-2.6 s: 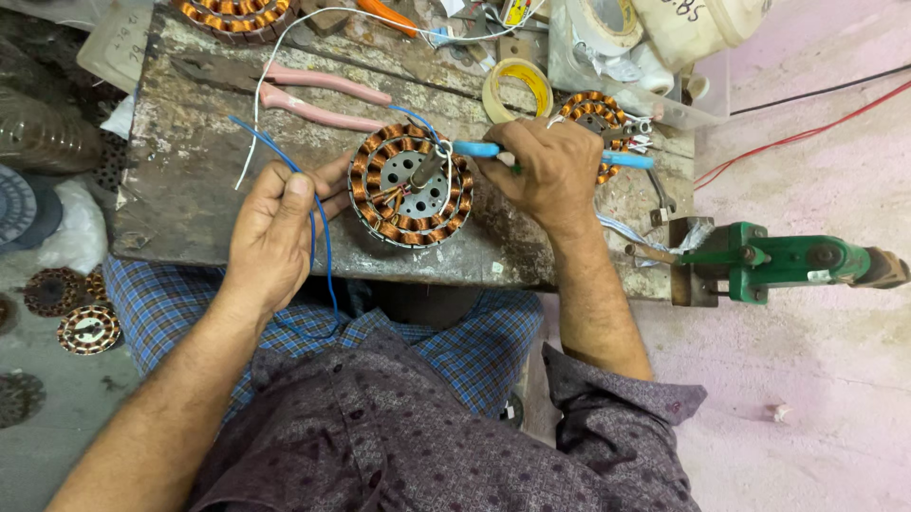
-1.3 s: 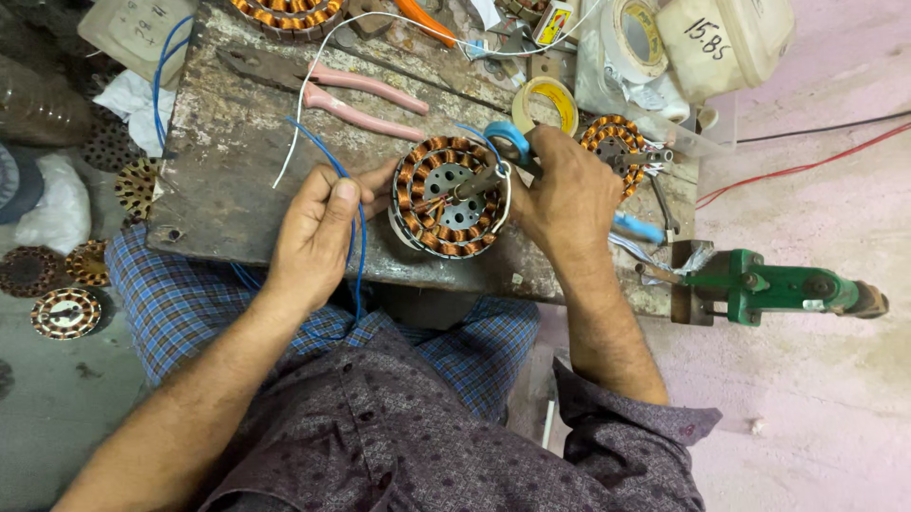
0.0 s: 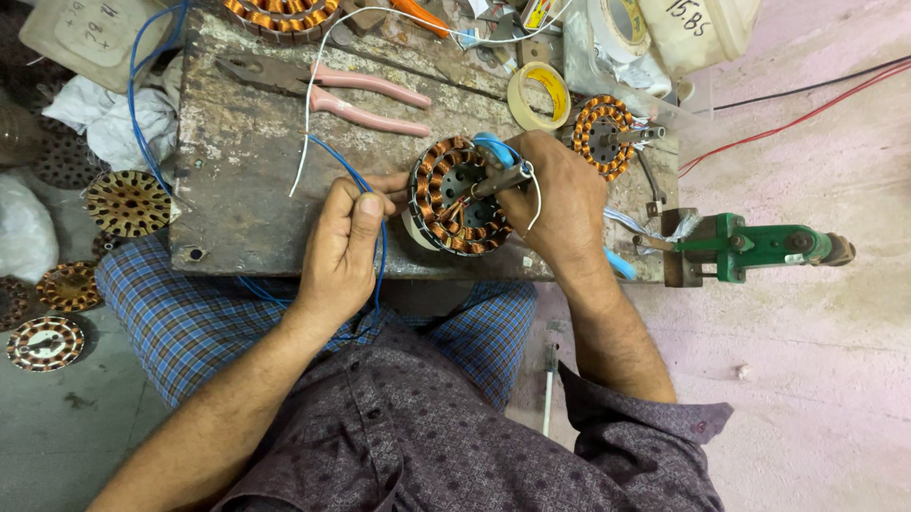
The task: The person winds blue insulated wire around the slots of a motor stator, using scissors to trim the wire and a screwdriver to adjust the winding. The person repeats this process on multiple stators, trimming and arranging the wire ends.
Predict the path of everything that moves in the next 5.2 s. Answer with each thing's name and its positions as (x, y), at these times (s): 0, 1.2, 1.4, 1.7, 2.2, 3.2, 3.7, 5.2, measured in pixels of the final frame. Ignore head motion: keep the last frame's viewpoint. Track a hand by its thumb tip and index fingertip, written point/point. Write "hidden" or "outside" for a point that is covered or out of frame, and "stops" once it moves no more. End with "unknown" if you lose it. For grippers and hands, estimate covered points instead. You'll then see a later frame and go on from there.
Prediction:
blue-handled scissors: (552, 202) (549, 178) (546, 185) (548, 191) (545, 192) (534, 167) (535, 178) (527, 162)
right hand: (500, 180)/(508, 154) (499, 165)/(514, 142) (482, 174)/(505, 155) (475, 178)/(501, 161) (473, 175)/(500, 164) (497, 181)/(490, 141) (502, 188)/(495, 157) (490, 181)/(476, 151)

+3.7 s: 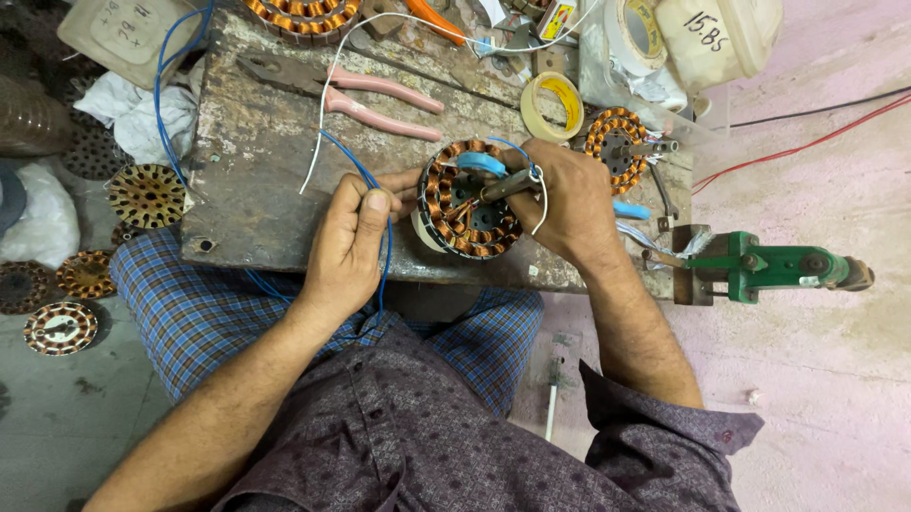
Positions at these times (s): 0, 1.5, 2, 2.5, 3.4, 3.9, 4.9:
blue-handled scissors: (548, 185) (540, 169) (540, 171) (542, 170) (545, 242) (537, 232) (541, 233)
right hand: (515, 194)/(510, 163) (504, 186)/(491, 156) (501, 183)/(488, 160) (504, 188)/(490, 163) (503, 233)/(497, 211) (491, 226)/(481, 204) (498, 224)/(490, 203)

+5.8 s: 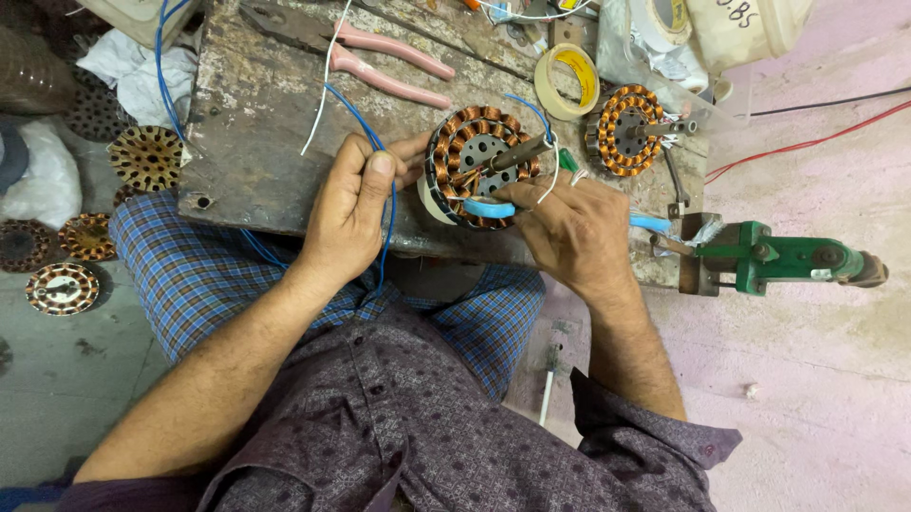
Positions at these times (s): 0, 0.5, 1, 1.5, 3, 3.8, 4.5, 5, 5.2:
copper-wound stator with shaft and blue and white leads: (480, 166) (480, 165) (480, 166) (482, 166) (486, 170) (491, 169) (497, 168) stops
blue-handled scissors: (562, 216) (562, 214) (577, 218) (581, 219) (603, 234) (580, 267) (579, 275) stops
long blue insulated wire: (391, 178) (392, 176) (392, 178) (392, 174) (394, 176) (400, 179) (407, 180) stops
left hand: (384, 157)/(399, 172) (384, 157)/(397, 171) (385, 157)/(397, 171) (383, 154)/(401, 158) (385, 156)/(397, 166) (391, 154)/(402, 166) (400, 157)/(409, 168) stops
right hand: (520, 209)/(504, 194) (519, 213)/(504, 195) (542, 211)/(520, 196) (538, 221)/(521, 201) (560, 213)/(554, 204) (543, 252)/(545, 232) (538, 249)/(549, 239) stops

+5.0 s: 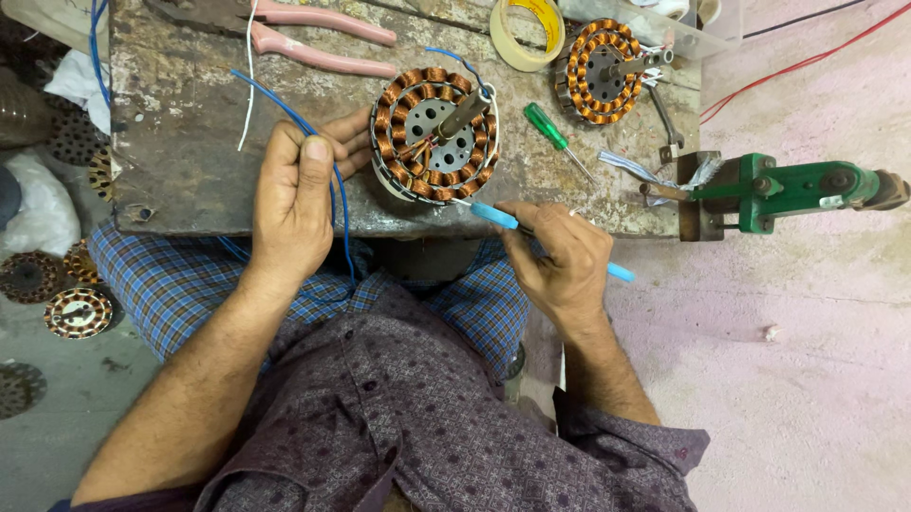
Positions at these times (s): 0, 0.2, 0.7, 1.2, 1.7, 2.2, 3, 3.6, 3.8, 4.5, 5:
copper-wound stator with shaft and blue and white leads: (434, 137) (435, 136) (433, 136) (431, 138) (430, 138) (432, 137) (429, 119) stops
blue-handled scissors: (549, 242) (550, 244) (545, 248) (557, 234) (548, 223) (527, 230) (591, 177) (596, 166) (598, 165) (592, 181) (596, 186)
right hand: (500, 221)/(504, 209) (502, 223)/(505, 209) (503, 233)/(498, 215) (507, 215)/(509, 201) (495, 207)/(504, 188) (515, 197)/(530, 180) (534, 162)/(544, 136) (545, 156)/(541, 134) (537, 153)/(541, 135) (530, 171)/(538, 153) (534, 174)/(539, 157)

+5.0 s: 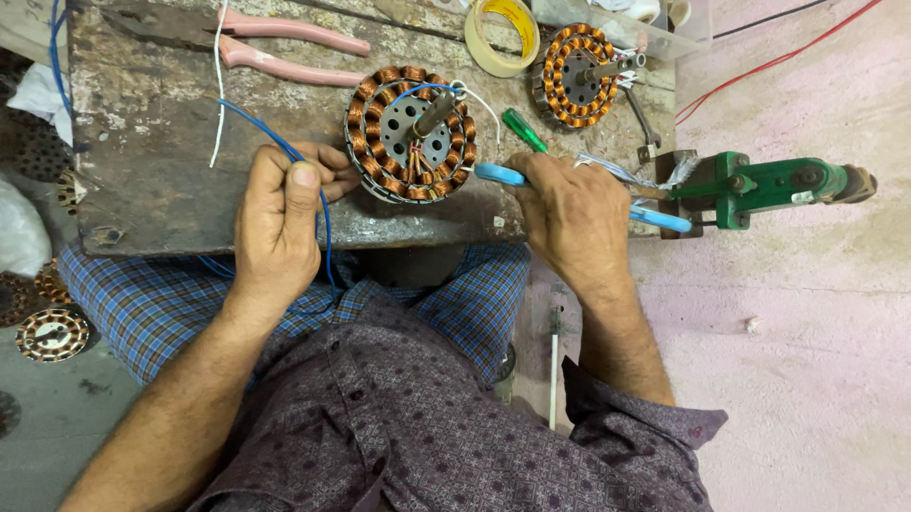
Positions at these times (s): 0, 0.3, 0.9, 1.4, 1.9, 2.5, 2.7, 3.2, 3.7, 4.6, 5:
copper-wound stator with shaft and blue and white leads: (410, 135) (408, 134) (412, 134) (388, 140) (388, 140) (388, 140) (379, 142) (347, 145) stops
blue-handled scissors: (576, 196) (574, 199) (583, 202) (558, 196) (559, 205) stops
long blue insulated wire: (322, 189) (319, 189) (322, 194) (331, 260) (371, 272) (356, 288) (366, 285) (350, 293) (376, 308) (382, 295) (382, 300)
left hand: (305, 169)/(323, 175) (302, 167)/(320, 172) (305, 172)/(323, 176) (325, 258)/(335, 264) (381, 294)/(396, 284) (299, 233)/(319, 229) (304, 222)/(327, 228) (243, 203)/(266, 196) (342, 282)/(319, 261) (340, 247)/(322, 228) (341, 253)/(323, 234)
right hand: (516, 186)/(519, 169) (515, 190)/(515, 170) (537, 189)/(544, 163) (511, 191)/(532, 155) (385, 309)/(407, 289) (498, 174)/(491, 165) (475, 147)/(472, 139) (509, 189)/(502, 171) (518, 174)/(525, 136) (507, 195)/(506, 170) (498, 198)/(497, 176)

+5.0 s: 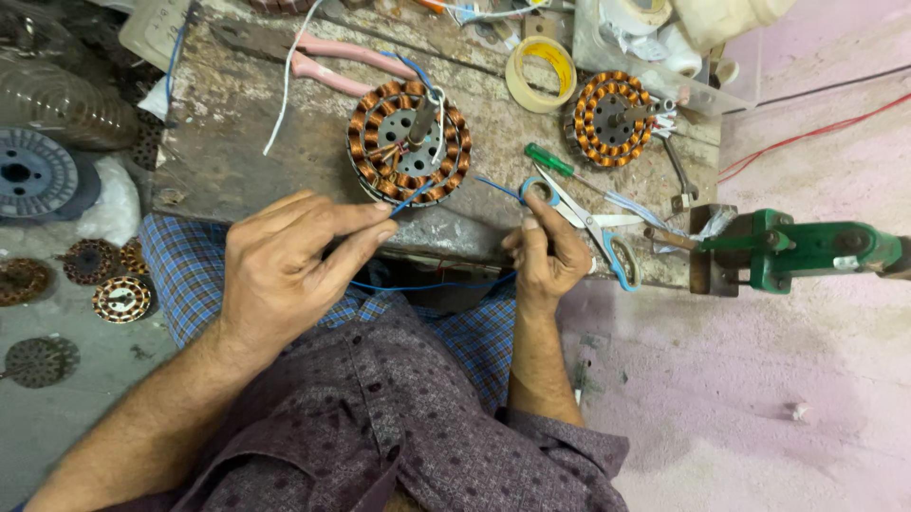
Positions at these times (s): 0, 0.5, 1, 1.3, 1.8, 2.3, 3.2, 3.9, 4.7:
long blue insulated wire: (413, 289) (377, 292) (375, 293) (376, 294) (384, 288) stops
left hand: (386, 230)/(375, 210) (316, 123)/(298, 112) (330, 112)/(314, 98) (333, 115)/(314, 104) (342, 117)/(328, 111) (346, 117)/(334, 110) (350, 115)/(335, 115) (339, 118)/(327, 108) (334, 123)/(322, 114)

